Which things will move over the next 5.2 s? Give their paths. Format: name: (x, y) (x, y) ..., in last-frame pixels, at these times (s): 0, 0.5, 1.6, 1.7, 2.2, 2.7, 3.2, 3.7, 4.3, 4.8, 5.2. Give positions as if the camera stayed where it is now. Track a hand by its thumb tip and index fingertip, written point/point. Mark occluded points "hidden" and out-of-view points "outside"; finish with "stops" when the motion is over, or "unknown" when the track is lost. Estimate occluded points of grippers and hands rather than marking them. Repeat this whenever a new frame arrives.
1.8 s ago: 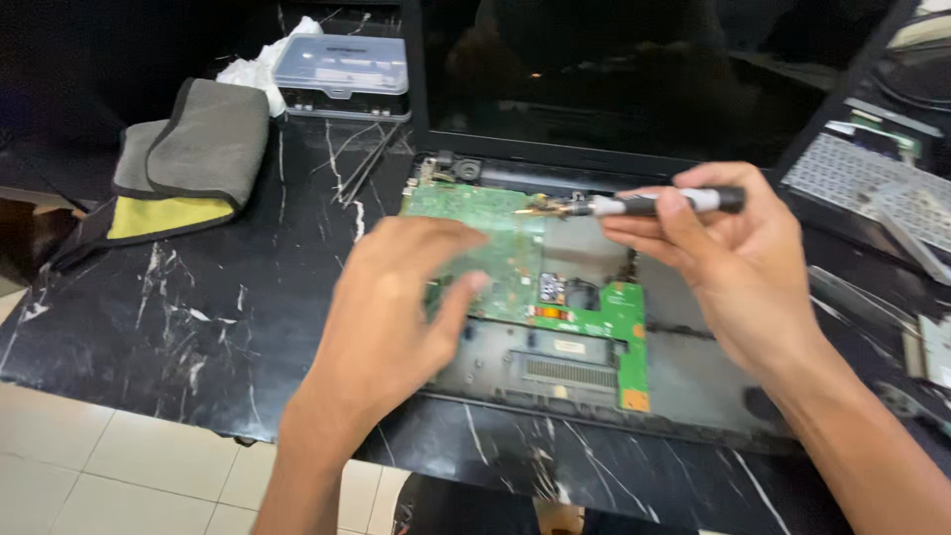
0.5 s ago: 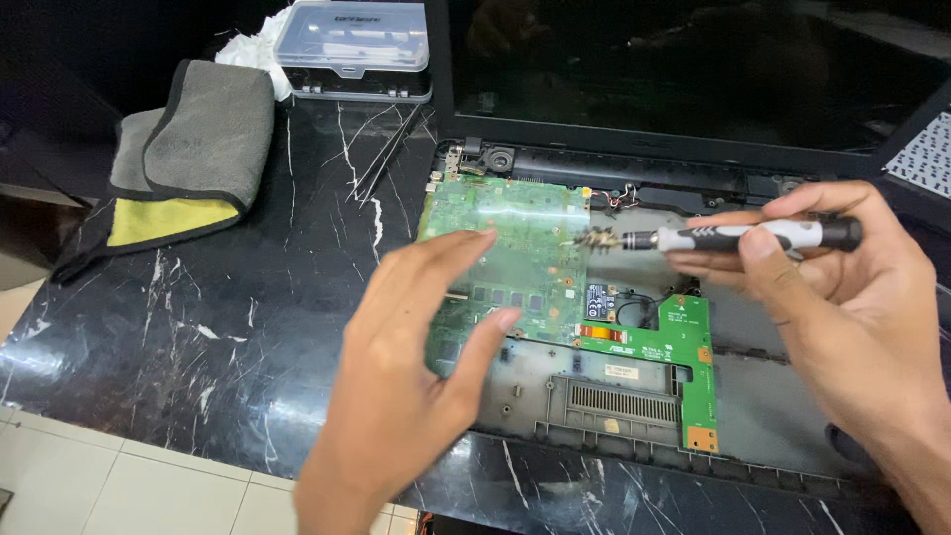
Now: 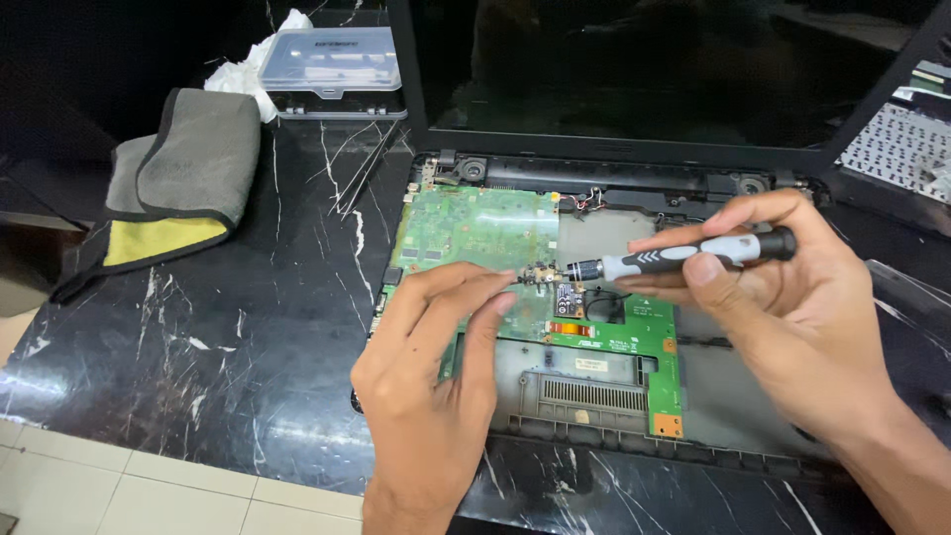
black and grey precision screwdriver: (658, 260) (659, 264) (671, 256) (656, 271) (654, 281) (659, 279) (654, 285) (652, 292) (686, 262) (709, 251) (629, 242)
left hand: (491, 293)/(509, 285) (527, 310)/(534, 304) (462, 313)/(459, 313) (476, 318)/(477, 316) (484, 322)/(485, 312) (500, 323)/(503, 314) (491, 325)/(500, 307) (497, 332)/(507, 309) (548, 352)/(510, 270) (385, 356)/(406, 309) (426, 409)/(343, 282)
right hand: (693, 257)/(710, 243) (692, 264)/(710, 250) (717, 254)/(722, 243) (698, 272)/(705, 254) (693, 282)/(704, 262) (701, 280)/(713, 262) (690, 289)/(701, 272) (688, 294)/(700, 278) (740, 245)/(740, 223) (755, 228)/(774, 191) (648, 227)/(694, 168)

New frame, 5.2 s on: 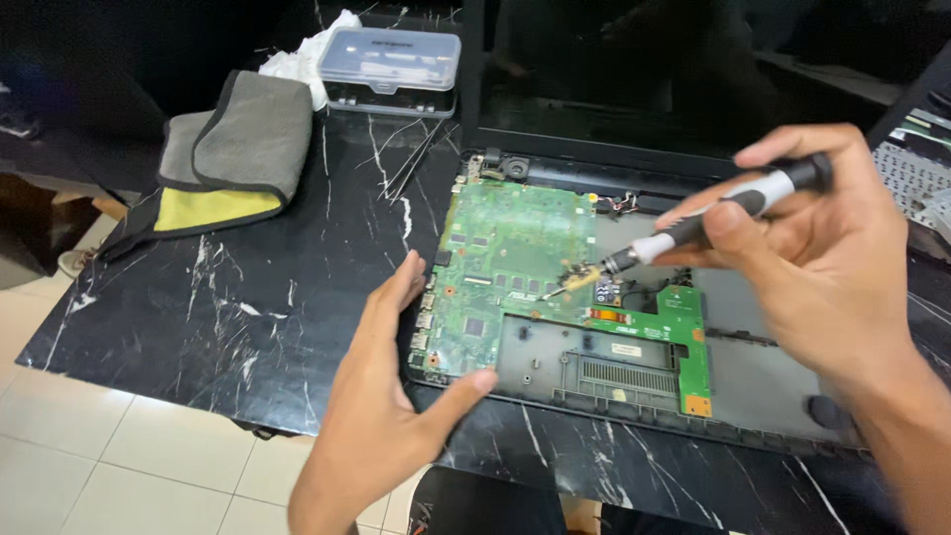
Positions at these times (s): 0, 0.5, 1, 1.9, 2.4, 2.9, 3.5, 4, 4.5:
black and grey precision screwdriver: (691, 227) (491, 265) (501, 235) (555, 284) (537, 302) (499, 320) (511, 324) (495, 326) (496, 333)
left hand: (487, 375)/(411, 254) (493, 369)/(389, 254) (489, 363)/(391, 254) (521, 402)/(474, 332) (521, 404)/(477, 335) (521, 406)/(476, 342) (524, 408)/(470, 351) (525, 406)/(479, 346) (524, 402)/(469, 359)
right hand: (713, 213)/(753, 167) (477, 283)/(461, 203) (490, 239)/(484, 154) (552, 300)/(532, 228) (523, 326)/(515, 293) (494, 355)/(474, 336) (512, 363)/(492, 351) (476, 368)/(476, 336) (453, 375)/(498, 311)

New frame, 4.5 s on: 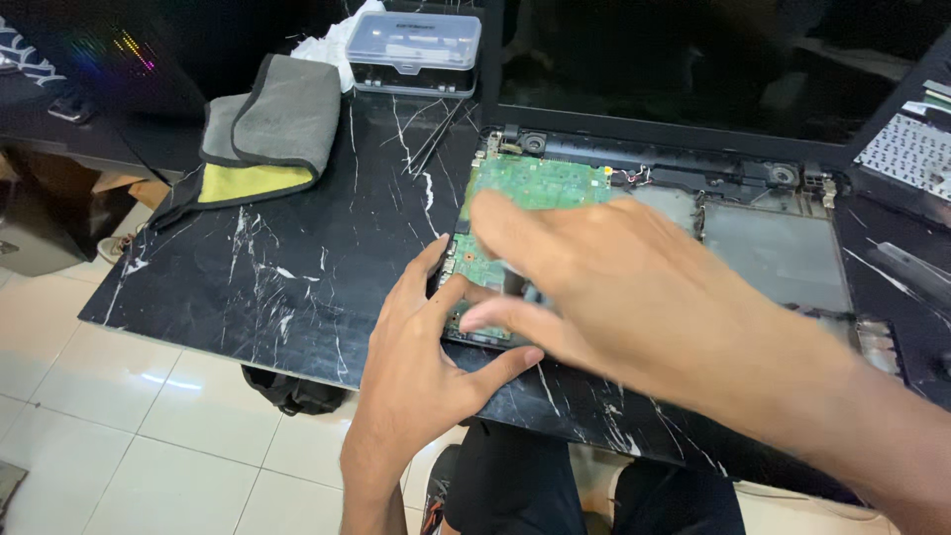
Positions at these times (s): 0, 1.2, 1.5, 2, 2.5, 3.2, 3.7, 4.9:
black and grey precision screwdriver: (513, 281) (525, 267) (526, 268) (528, 263) (522, 269) (588, 253) (710, 309) (769, 310)
left hand: (538, 352)/(487, 315) (538, 354)/(492, 303) (538, 355)/(492, 302) (539, 357)/(492, 300) (537, 357)/(485, 307) (536, 360)/(497, 290) (609, 332)/(593, 334) (590, 301)/(588, 301)
right hand: (473, 319)/(515, 260) (507, 296)/(495, 270) (502, 304)/(497, 271) (513, 302)/(501, 262) (482, 312)/(504, 255) (563, 271)/(592, 243) (705, 308)/(797, 311) (781, 310)/(876, 328)

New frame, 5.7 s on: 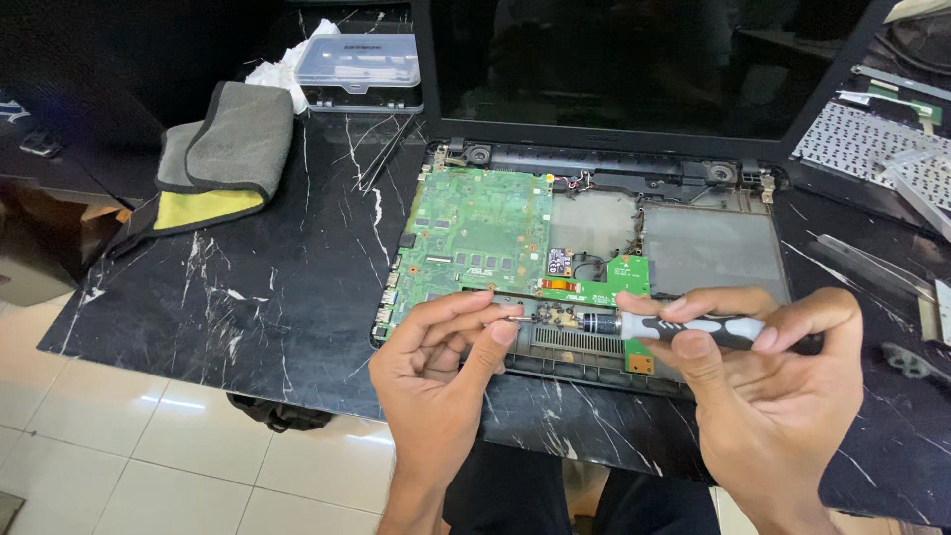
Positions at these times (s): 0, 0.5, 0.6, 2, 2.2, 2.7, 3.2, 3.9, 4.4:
black and grey precision screwdriver: (664, 328) (662, 339) (665, 338) (514, 195) (512, 201) (504, 212) (516, 215) (653, 274) (693, 294)
left hand: (508, 327)/(490, 302) (502, 332)/(489, 306) (502, 334)/(486, 305) (501, 369)/(460, 289) (505, 374)/(461, 286) (511, 379)/(467, 288) (513, 382)/(469, 288) (501, 321)/(495, 299) (512, 320)/(523, 309)
right hand: (691, 328)/(774, 336) (687, 342)/(773, 354) (689, 345)/(774, 356) (495, 222)/(492, 139) (494, 227)/(488, 144) (486, 239)/(474, 159) (495, 233)/(508, 198) (627, 267)/(620, 274) (676, 293)/(660, 279)

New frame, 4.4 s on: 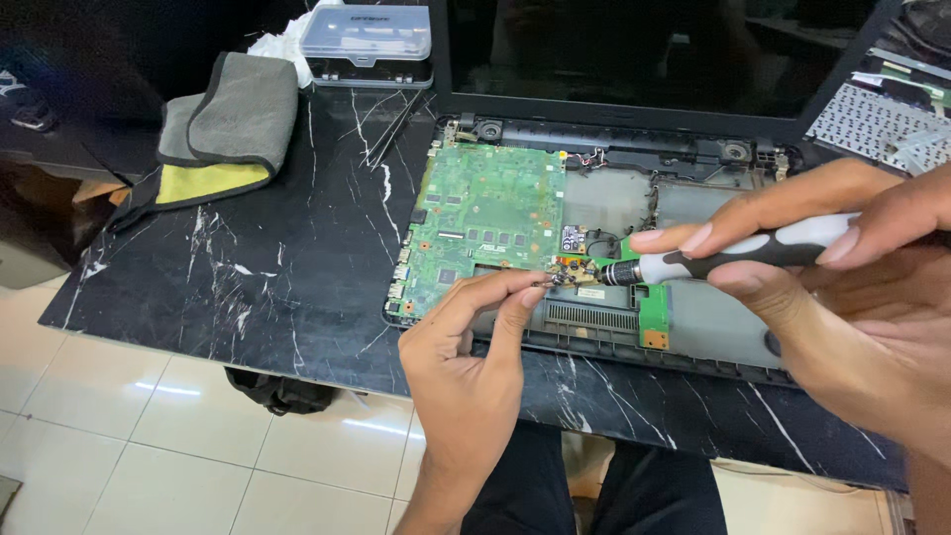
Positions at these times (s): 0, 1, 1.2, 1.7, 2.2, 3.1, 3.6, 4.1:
black and grey precision screwdriver: (721, 257) (707, 249) (689, 192) (541, 175) (538, 178) (535, 183) (512, 183) (509, 179)
left hand: (530, 288)/(542, 278) (547, 295)/(558, 287) (552, 313)/(518, 235) (542, 298)/(501, 256) (544, 300)/(503, 257) (543, 296)/(501, 256) (539, 293)/(485, 256) (546, 298)/(489, 255)
right hand: (705, 256)/(685, 244) (716, 234)/(713, 254) (652, 205)/(720, 150) (520, 197)/(532, 140) (521, 197)/(530, 144) (516, 202)/(537, 163) (497, 204)/(495, 166) (493, 202)/(487, 167)

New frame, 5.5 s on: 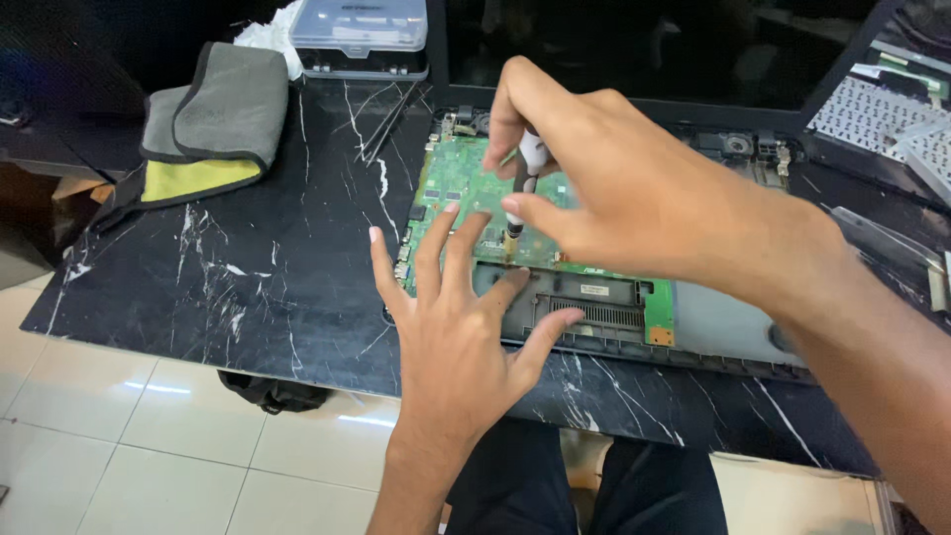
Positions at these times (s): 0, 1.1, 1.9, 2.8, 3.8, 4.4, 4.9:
left hand: (580, 308)/(528, 284) (557, 288)/(517, 277) (543, 283)/(512, 282) (541, 289)/(513, 279) (491, 290)/(496, 275) (447, 274)/(434, 217) (462, 294)/(490, 255)
right hand: (519, 203)/(507, 164) (521, 203)/(504, 181) (479, 223)/(529, 156) (500, 197)/(507, 159) (506, 225)/(510, 162) (516, 222)/(504, 182) (510, 214)/(515, 155)

